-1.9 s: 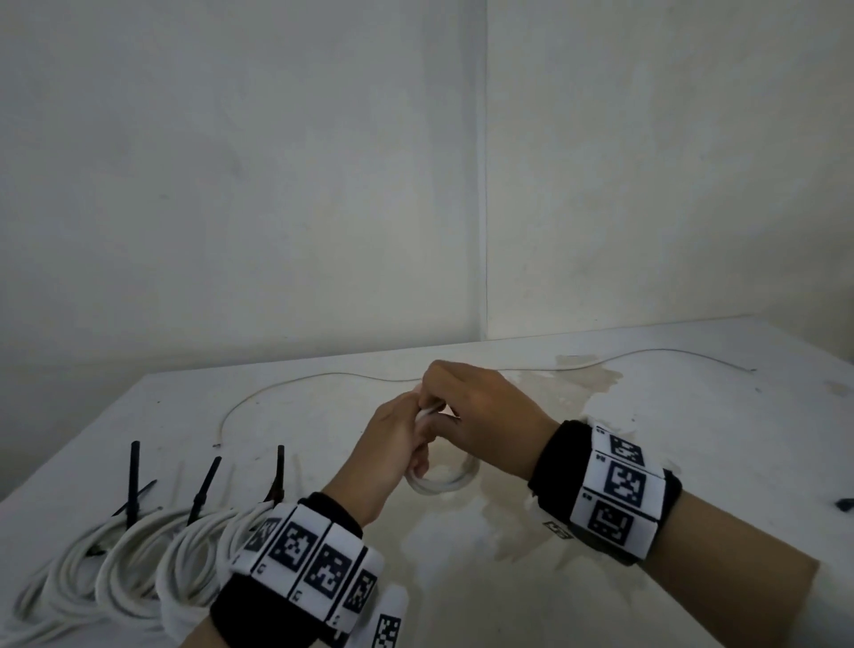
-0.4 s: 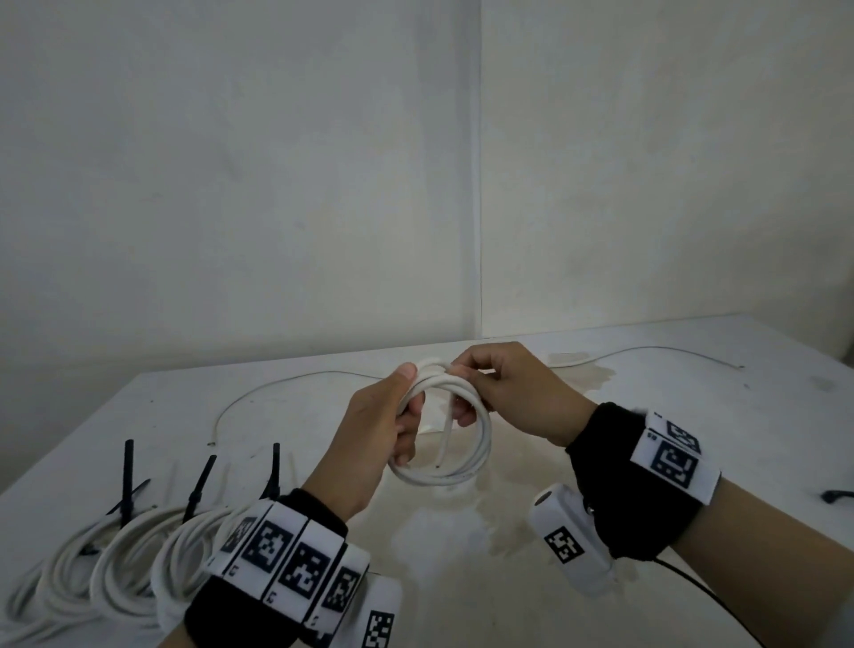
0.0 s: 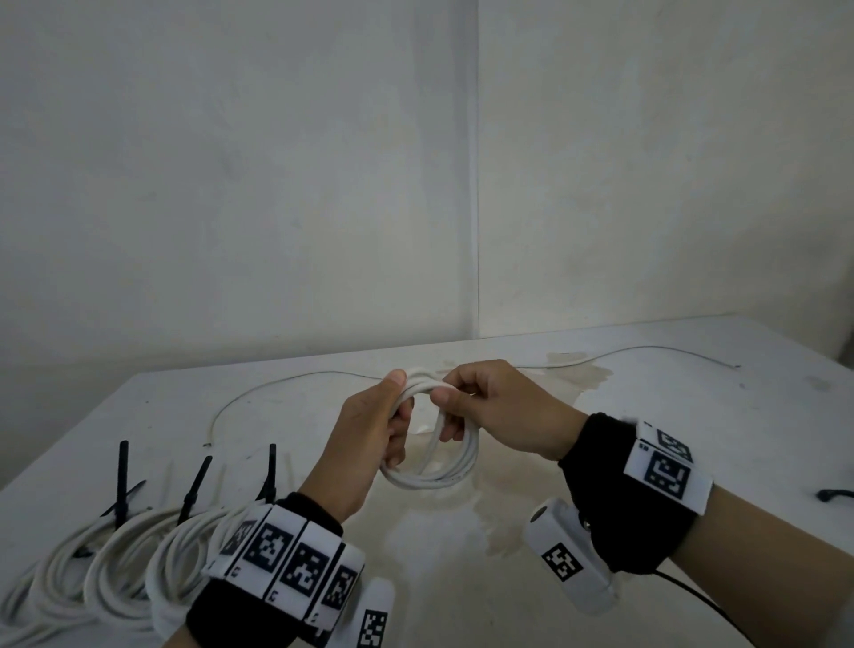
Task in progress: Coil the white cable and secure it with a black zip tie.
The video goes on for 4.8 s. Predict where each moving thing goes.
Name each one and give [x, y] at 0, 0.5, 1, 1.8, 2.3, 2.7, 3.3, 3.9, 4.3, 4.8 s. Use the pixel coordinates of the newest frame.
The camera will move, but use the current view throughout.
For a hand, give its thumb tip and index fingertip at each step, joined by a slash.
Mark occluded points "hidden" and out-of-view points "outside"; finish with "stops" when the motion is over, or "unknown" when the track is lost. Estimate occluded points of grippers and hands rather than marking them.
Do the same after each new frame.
white cable: [432, 434] [430, 430] [435, 409] [420, 399] [438, 435] [439, 409] [459, 428] [476, 419] [533, 431] [637, 447]
left hand: [400, 370]/[404, 414] [393, 361]/[402, 411] [390, 348]/[403, 392] [387, 346]/[399, 395] [421, 363]/[425, 398] [400, 344]/[405, 391] [431, 358]/[424, 405] [450, 359]/[447, 401] [503, 370]/[511, 418] [602, 386]/[611, 427]
right hand: [428, 389]/[433, 410] [422, 381]/[430, 403] [421, 411]/[434, 390] [434, 349]/[421, 360] [427, 371]/[422, 384] [453, 335]/[450, 380] [458, 353]/[457, 392] [491, 354]/[474, 389] [549, 363]/[530, 392] [690, 391]/[666, 399]

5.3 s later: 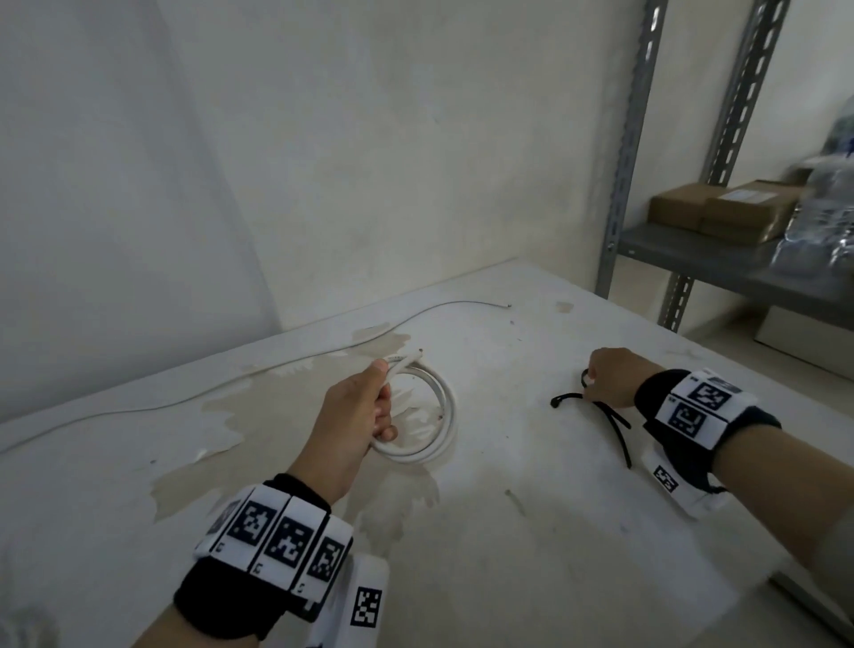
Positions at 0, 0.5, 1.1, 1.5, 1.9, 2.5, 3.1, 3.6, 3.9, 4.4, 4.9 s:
white cable: [414, 410] [391, 410] [279, 422] [224, 451] [177, 454] [185, 477] [185, 476] [187, 479] [183, 485] [176, 489] [166, 492]
black zip tie: [600, 404] [551, 343] [285, 416] [191, 427] [120, 436] [118, 436] [116, 436] [117, 438] [119, 442] [126, 447] [92, 436]
left hand: [385, 360]/[388, 395] [358, 363]/[362, 396] [238, 377]/[251, 416] [178, 404]/[179, 390] [125, 409]/[151, 408] [134, 417]/[150, 425] [113, 401]/[152, 415] [114, 404]/[156, 420] [120, 406]/[161, 430] [130, 412]/[153, 450] [122, 415]/[146, 438]
right hand: [583, 387]/[592, 379] [560, 357]/[553, 347] [322, 423]/[320, 419] [228, 427]/[248, 416] [210, 444]/[142, 455] [132, 420]/[131, 457] [142, 436]/[166, 465] [145, 436]/[158, 468] [131, 432]/[162, 461] [139, 438]/[165, 463] [122, 452]/[137, 465]

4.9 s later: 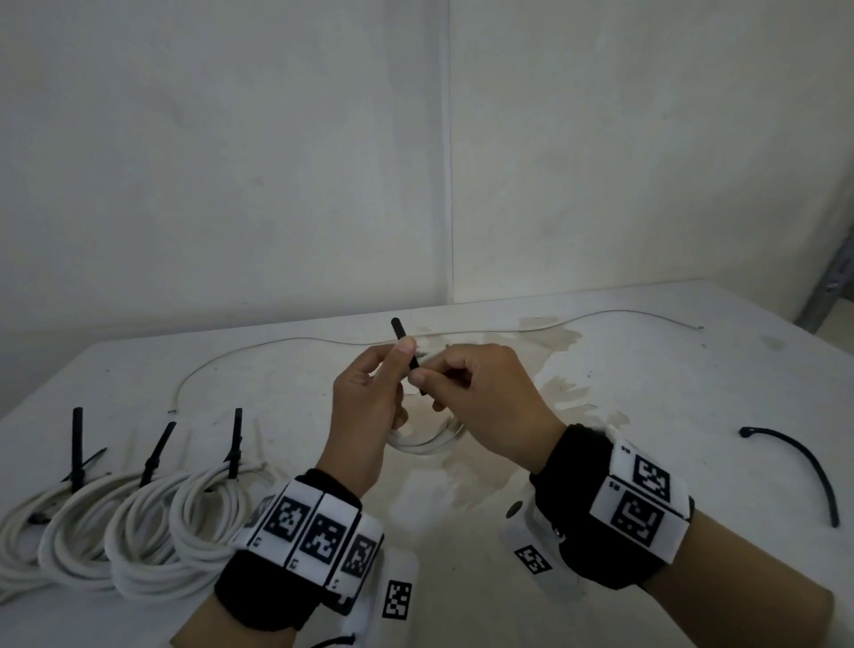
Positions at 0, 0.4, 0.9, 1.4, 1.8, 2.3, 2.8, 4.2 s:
white cable: [427, 410] [434, 422] [447, 418] [455, 418] [459, 427] [444, 415] [418, 400] [339, 465]
black zip tie: [407, 347] [428, 369] [447, 320] [460, 316] [468, 309] [458, 296] [390, 292] [381, 374]
left hand: [404, 339]/[420, 362] [424, 353]/[437, 362] [440, 353]/[451, 364] [451, 346]/[461, 365] [459, 353]/[467, 369] [448, 348]/[451, 364] [393, 319]/[401, 354] [302, 418]/[310, 439]
right hand: [408, 368]/[412, 382] [425, 335]/[421, 356] [425, 319]/[436, 344] [436, 314]/[440, 344] [444, 298]/[455, 336] [431, 301]/[441, 323] [438, 325]/[411, 364] [352, 395]/[341, 414]

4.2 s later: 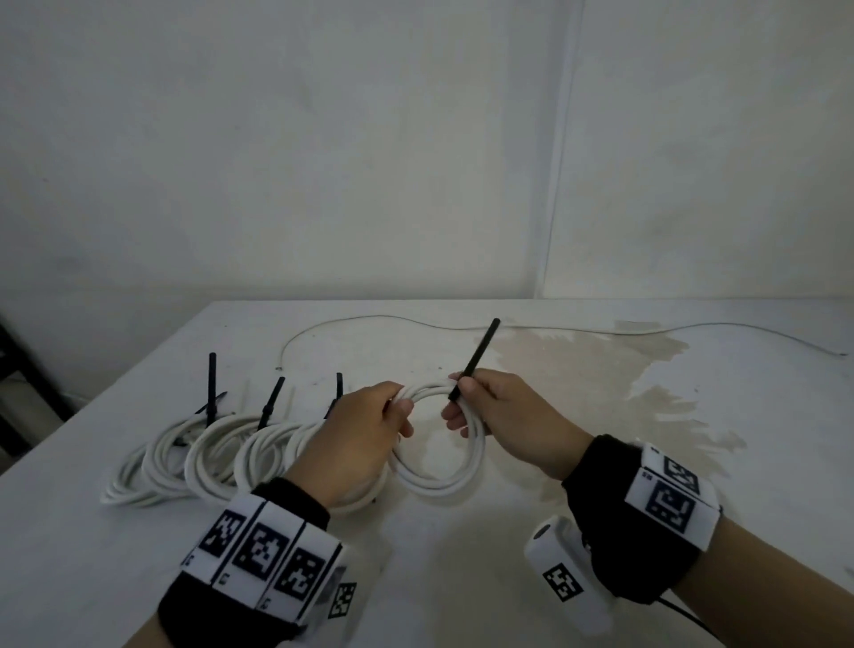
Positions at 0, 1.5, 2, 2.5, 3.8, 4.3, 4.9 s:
white cable: [436, 438] [407, 472] stops
white cable: [560, 329] [560, 329] [560, 329] [505, 319] [508, 324] [502, 340] [519, 368]
black zip tie: [476, 358] [426, 419] stops
left hand: [406, 388]/[413, 409] [332, 305]/[319, 317] [300, 323]/[289, 326] [300, 326]/[302, 325] [394, 218]/[418, 230] [503, 284]/[528, 320] [514, 297]/[531, 335]
right hand: [456, 373]/[442, 390] [451, 321]/[463, 313] [450, 333]/[455, 322] [468, 322]/[460, 319] [547, 314]/[533, 320] [537, 280]/[532, 301] [553, 275]/[542, 298]

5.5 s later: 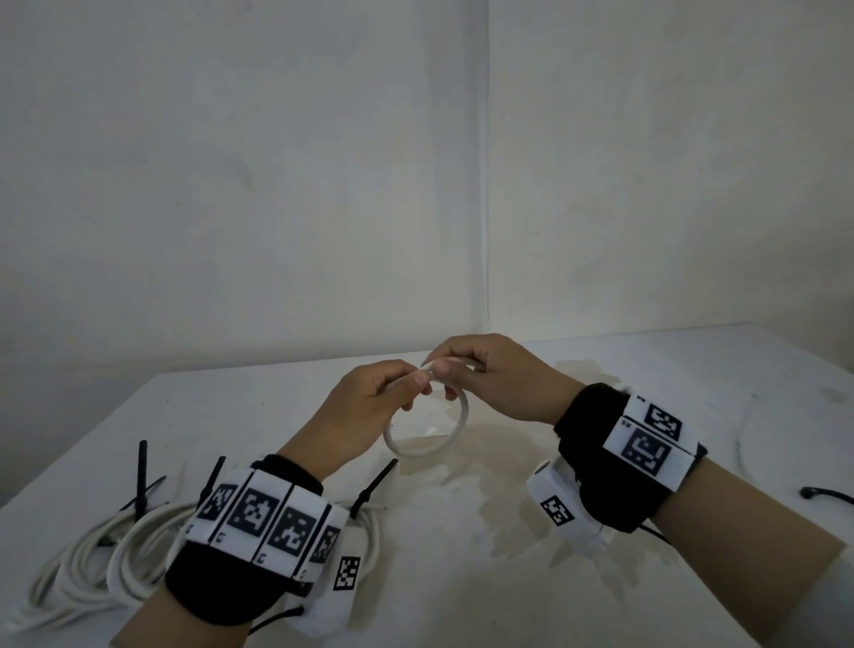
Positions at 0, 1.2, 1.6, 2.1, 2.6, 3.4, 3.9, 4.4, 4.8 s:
white cable: [427, 414] [435, 419] [433, 419] [446, 414] [433, 412] [449, 422] [416, 393] [370, 380] [373, 377]
left hand: [425, 365]/[432, 394] [387, 388]/[405, 396] [393, 374]/[405, 384] [419, 395]/[416, 388] [413, 386]/[402, 393] [422, 384]/[423, 432] [384, 357]/[389, 395] [334, 350]/[337, 384] [333, 342]/[339, 371]
right hand: [429, 360]/[424, 379] [440, 367]/[445, 394] [436, 364]/[438, 383] [444, 354]/[451, 373] [441, 364]/[452, 382] [450, 372]/[459, 384] [459, 348]/[455, 365] [497, 372]/[499, 370] [453, 403]/[447, 407]

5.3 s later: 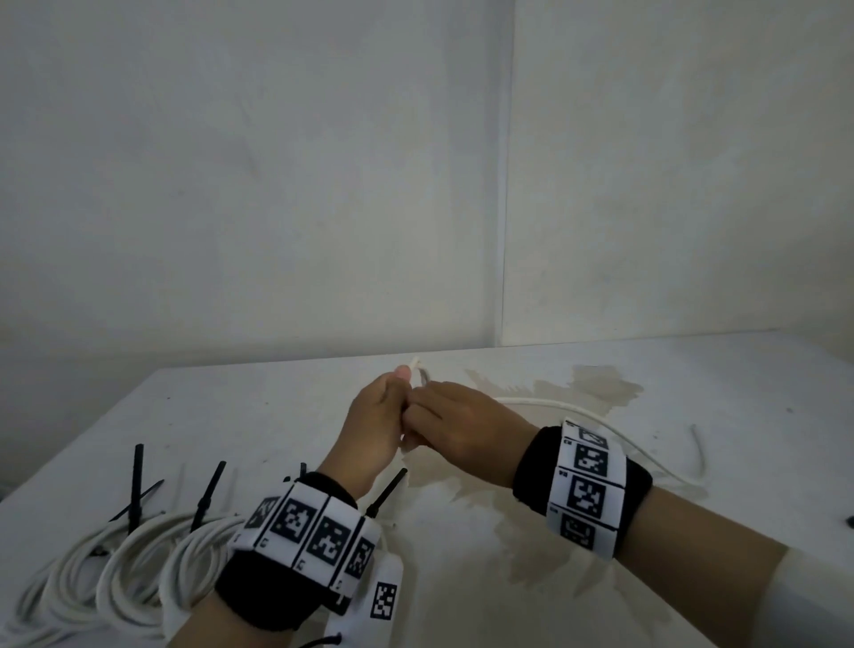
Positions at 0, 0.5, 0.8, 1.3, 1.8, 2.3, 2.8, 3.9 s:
white cable: [420, 377] [430, 437] [435, 421] [446, 397] [460, 390] [384, 369] [378, 358] [479, 447]
left hand: [402, 367]/[412, 407] [415, 387]/[420, 427] [418, 359]/[410, 403] [410, 357]/[426, 394] [419, 345]/[420, 379] [340, 333]/[347, 361] [332, 324]/[348, 349] [462, 377]/[458, 430]
right hand: [407, 423]/[416, 429] [442, 367]/[444, 366] [442, 354]/[438, 380] [461, 341]/[466, 376] [481, 335]/[474, 369] [504, 413]/[501, 409] [497, 455]/[469, 434] [492, 354]/[489, 363]

